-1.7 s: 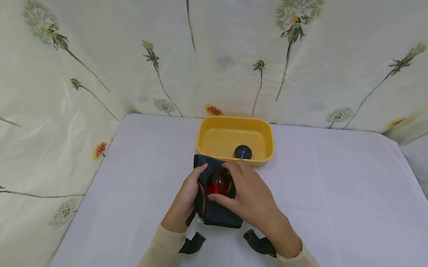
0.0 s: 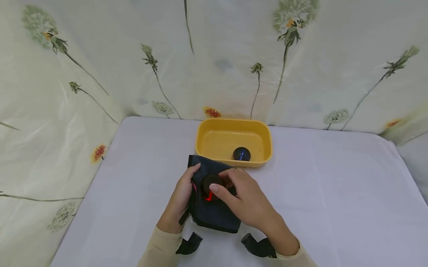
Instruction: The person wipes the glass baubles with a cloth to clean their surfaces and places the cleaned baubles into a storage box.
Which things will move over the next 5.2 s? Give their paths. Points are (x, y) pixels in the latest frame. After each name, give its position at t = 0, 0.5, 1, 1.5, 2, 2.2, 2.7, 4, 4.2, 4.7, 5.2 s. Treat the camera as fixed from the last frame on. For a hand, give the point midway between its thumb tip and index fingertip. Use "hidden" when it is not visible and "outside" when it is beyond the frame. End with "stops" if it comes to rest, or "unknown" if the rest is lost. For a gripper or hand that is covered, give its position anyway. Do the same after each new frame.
red glass bauble: (213, 187) (244, 164) (260, 141) (235, 139) (226, 146) (225, 150) (225, 152) (228, 156) stops
dark gray folded cloth: (214, 202) (213, 190) (202, 181) (199, 184) (199, 183) (200, 184) (199, 184) (201, 184) (201, 189) (184, 216) (178, 219)
left hand: (214, 165) (209, 162) (196, 157) (193, 157) (192, 156) (192, 157) (191, 157) (194, 158) (195, 162) (180, 188) (167, 197)
right hand: (223, 181) (254, 158) (269, 138) (240, 138) (232, 145) (232, 149) (231, 153) (251, 141) (260, 148) (271, 161) (278, 163)

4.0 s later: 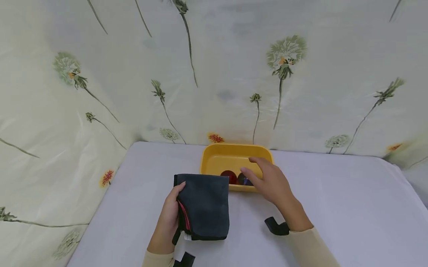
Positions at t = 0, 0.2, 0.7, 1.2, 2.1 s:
dark gray folded cloth: (203, 206) (203, 212) (187, 240) (180, 243) (165, 238)
left hand: (197, 180) (198, 184) (183, 210) (170, 219) (156, 213)
right hand: (252, 163) (260, 170) (272, 183) (278, 185) (288, 186)

